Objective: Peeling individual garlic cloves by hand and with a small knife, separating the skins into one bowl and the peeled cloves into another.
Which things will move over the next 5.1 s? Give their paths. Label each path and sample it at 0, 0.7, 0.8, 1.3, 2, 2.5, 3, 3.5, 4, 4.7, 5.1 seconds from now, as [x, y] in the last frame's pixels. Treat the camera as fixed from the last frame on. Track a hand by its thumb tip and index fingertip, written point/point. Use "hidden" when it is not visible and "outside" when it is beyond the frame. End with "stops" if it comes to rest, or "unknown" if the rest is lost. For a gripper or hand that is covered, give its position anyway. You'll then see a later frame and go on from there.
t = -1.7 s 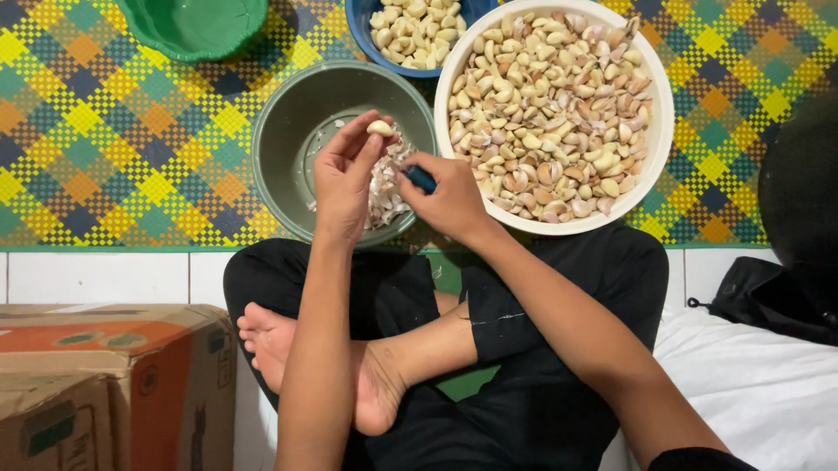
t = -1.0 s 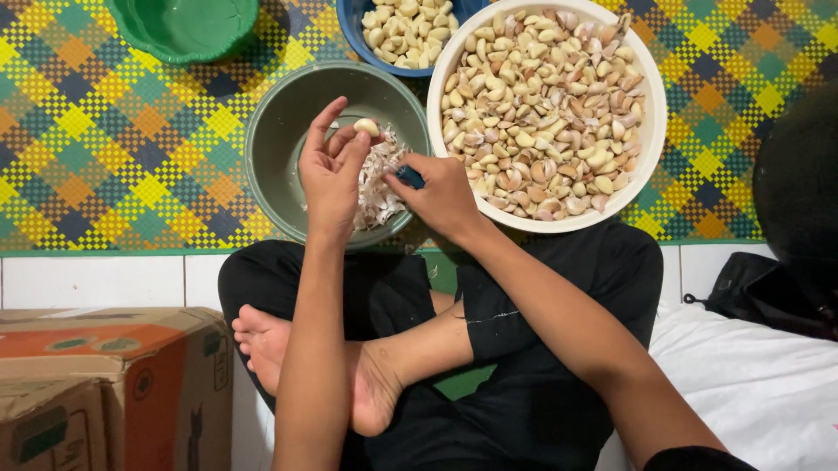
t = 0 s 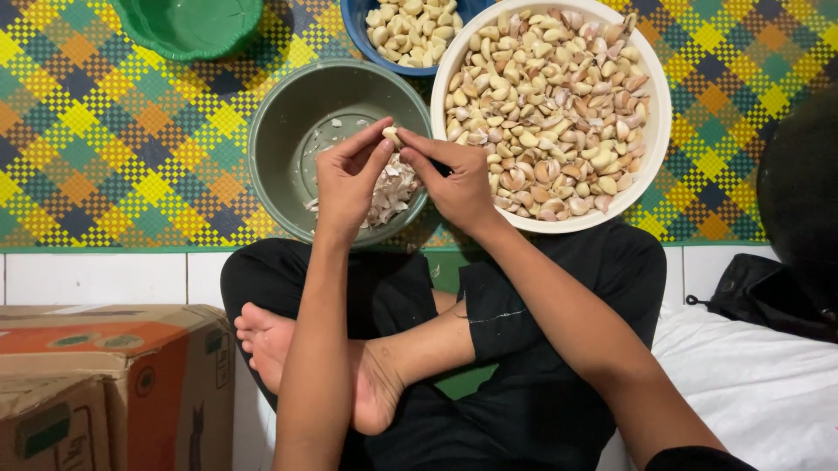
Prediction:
right hand: [401, 150]/[397, 131] [403, 157]/[399, 126] [402, 158]/[398, 131] [407, 150]/[401, 126] [413, 147]/[406, 126] [413, 156]/[402, 127] [413, 149]/[403, 124] [413, 149]/[402, 127] [418, 143]/[407, 123] [415, 148]/[406, 125] [414, 152]/[410, 121]

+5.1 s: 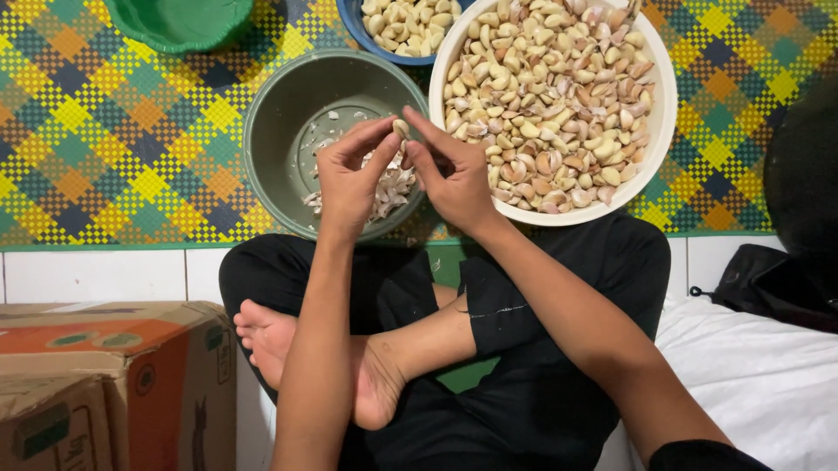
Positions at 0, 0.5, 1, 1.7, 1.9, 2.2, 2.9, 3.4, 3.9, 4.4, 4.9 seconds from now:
small blue-handled knife: [437, 160] [434, 158] [442, 156] [445, 140] [454, 142] [452, 147] [437, 159] [434, 139] [456, 146] [423, 169] [418, 183]
garlic clove: [401, 127] [398, 126] [402, 126] [412, 135] [415, 139] [413, 135] [415, 130] [418, 128] [418, 127] [365, 109] [320, 112]
left hand: [403, 138]/[398, 119] [401, 137]/[396, 117] [404, 134]/[398, 115] [417, 143]/[413, 127] [416, 146]/[414, 131] [406, 141]/[406, 123] [410, 134]/[412, 115] [412, 132]/[413, 115] [419, 135]/[413, 116] [363, 116]/[354, 91] [309, 113]/[320, 101]
right hand: [412, 145]/[407, 112] [414, 140]/[404, 114] [422, 130]/[409, 113] [411, 132]/[414, 126] [416, 139]/[415, 131] [418, 145]/[414, 121] [444, 128]/[436, 123] [438, 137]/[442, 119] [420, 128]/[424, 122] [396, 168]/[398, 166] [404, 181]/[404, 180]

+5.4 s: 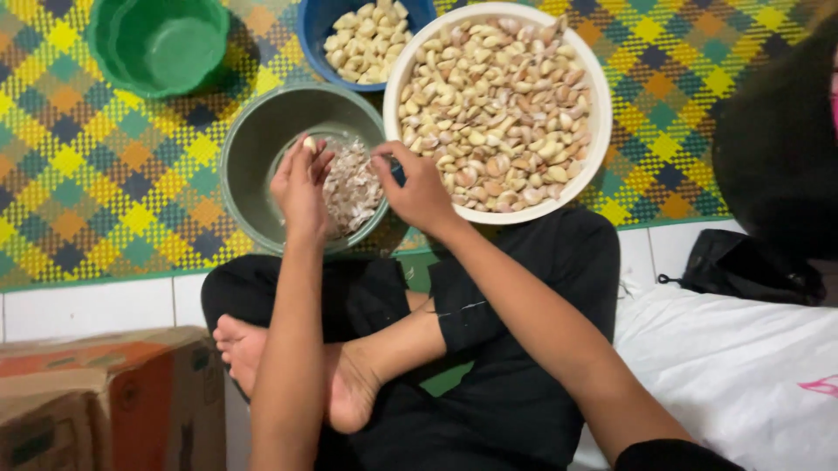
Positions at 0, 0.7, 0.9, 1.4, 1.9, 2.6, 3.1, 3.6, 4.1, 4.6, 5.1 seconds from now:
small blue-handled knife: [397, 171] [404, 169] [415, 165] [416, 154] [416, 143] [411, 140] [430, 139] [416, 142] [368, 137] [363, 158] [347, 130]
garlic clove: hidden hidden hidden hidden hidden hidden hidden [378, 137] [324, 119] [337, 135] [325, 122]
left hand: [308, 145]/[309, 136] outside outside/[493, 14] [510, 24]/[511, 32] [504, 35]/[510, 45] [512, 34]/[513, 41] [514, 20]/[489, 27] [367, 136]/[377, 137] [332, 117]/[343, 111] [331, 130]/[341, 126] [313, 114]/[331, 107]
right hand: [373, 162]/[370, 160] [382, 159]/[376, 153] [388, 159]/[417, 177] [398, 142]/[399, 147] [397, 138]/[395, 143] [405, 144]/[424, 158] [414, 124]/[407, 110] [395, 125]/[385, 132] [327, 127]/[319, 112] [341, 151]/[324, 146] [344, 129]/[339, 90]

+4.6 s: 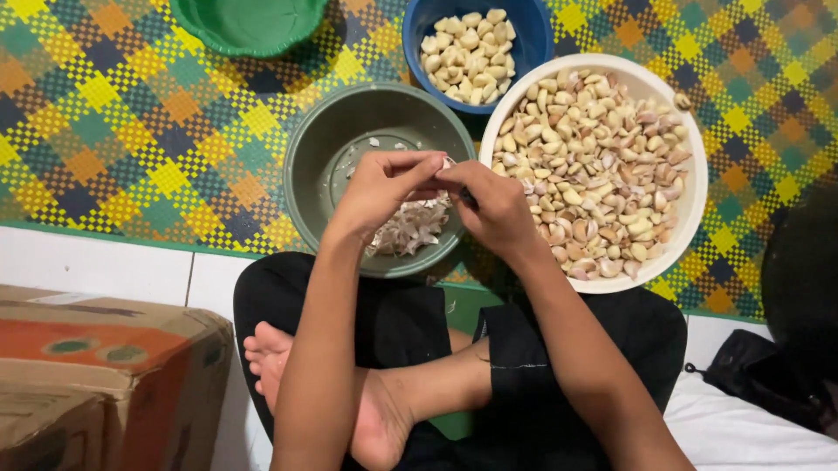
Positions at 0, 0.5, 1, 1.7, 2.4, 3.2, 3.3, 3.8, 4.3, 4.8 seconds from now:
small blue-handled knife: [467, 198] [469, 170] [471, 184] [476, 185] [494, 163] [470, 177] [472, 177] [467, 181] [465, 163] [455, 163]
garlic clove: [445, 165] [438, 149] [439, 148] [441, 142] [438, 147] [444, 138] [445, 139] [448, 145] [448, 142] [436, 145]
left hand: [444, 160]/[447, 154] [433, 140]/[444, 132] [432, 144]/[442, 130] [432, 142]/[442, 120] [430, 147]/[437, 123] [443, 152]/[437, 123] [445, 153]/[439, 124] [441, 154]/[438, 125] [443, 151]/[438, 125] [445, 156]/[433, 130]
right hand: [443, 182]/[431, 175] [470, 170]/[471, 123] [454, 172]/[445, 141] [451, 167]/[444, 143] [480, 150]/[473, 128] [451, 167]/[454, 138] [453, 165]/[453, 138] [467, 154]/[456, 136] [465, 158]/[458, 136] [458, 162]/[450, 141]

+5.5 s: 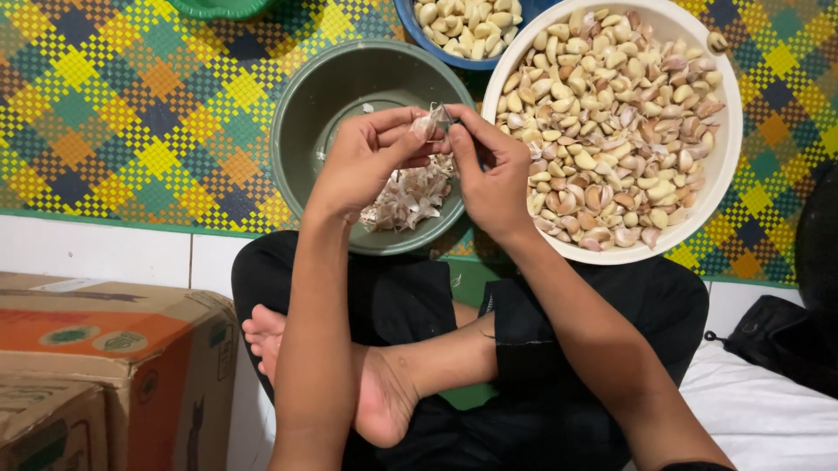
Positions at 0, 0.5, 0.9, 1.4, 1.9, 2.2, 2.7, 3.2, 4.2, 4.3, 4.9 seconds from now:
small blue-handled knife: [453, 128] [454, 159] [426, 180] [465, 155] [467, 157] [466, 157] [477, 161] [480, 126] [448, 147] [447, 147] [474, 150]
garlic clove: [424, 127] [363, 95] [364, 89] [408, 100] [423, 104] [422, 102] [432, 104] [416, 100] [420, 115] [418, 115] [433, 117]
left hand: [428, 131]/[432, 116] [370, 109]/[366, 61] [357, 97]/[361, 73] [408, 108]/[406, 85] [426, 112]/[423, 92] [422, 109]/[421, 88] [435, 112]/[430, 93] [417, 107]/[423, 80] [412, 118]/[418, 103] [412, 118]/[419, 103] [425, 111]/[442, 96]
right hand: [455, 129]/[446, 106] [430, 147]/[416, 127] [412, 186]/[403, 163] [445, 140]/[449, 104] [442, 134]/[439, 108] [442, 137]/[442, 107] [456, 127]/[453, 110] [485, 106]/[475, 90] [433, 140]/[431, 112] [431, 141]/[431, 114] [451, 130]/[441, 114]

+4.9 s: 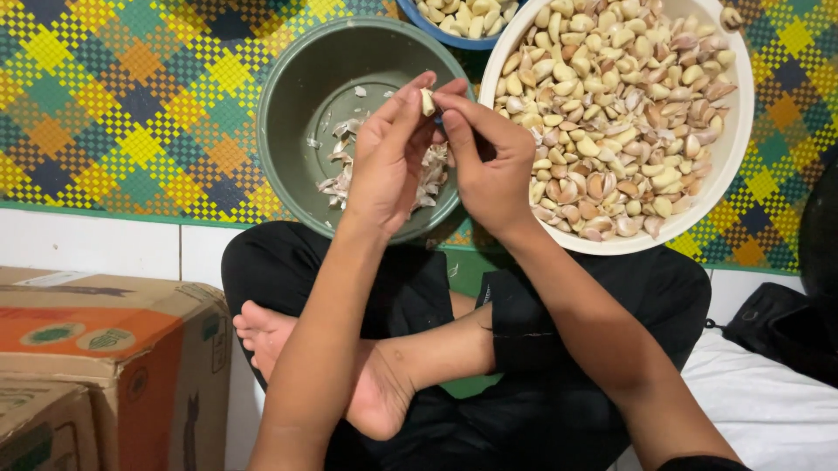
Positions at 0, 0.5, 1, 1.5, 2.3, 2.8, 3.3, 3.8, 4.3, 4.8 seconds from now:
small blue-handled knife: [471, 137] [466, 132] [454, 127] [441, 139] [444, 152] [425, 142] [423, 142] [421, 143] [454, 144] [482, 138]
garlic clove: [427, 101] [420, 104] [404, 102] [394, 96] [367, 106] [400, 104] [413, 109] [415, 111] [420, 108] [442, 99]
left hand: [419, 95]/[437, 78] [413, 97]/[438, 62] [391, 88]/[429, 73] [378, 83]/[415, 85] [330, 85]/[383, 68] [378, 91]/[416, 51] [393, 92]/[430, 55] [394, 97]/[424, 56] [405, 99]/[414, 57] [432, 102]/[455, 71]
right hand: [446, 116]/[436, 98] [473, 104]/[452, 88] [465, 114]/[450, 98] [451, 133]/[436, 120] [412, 149]/[420, 148] [428, 135]/[435, 130] [429, 131]/[437, 133] [422, 136]/[431, 131] [413, 143]/[433, 115] [450, 118]/[456, 101]

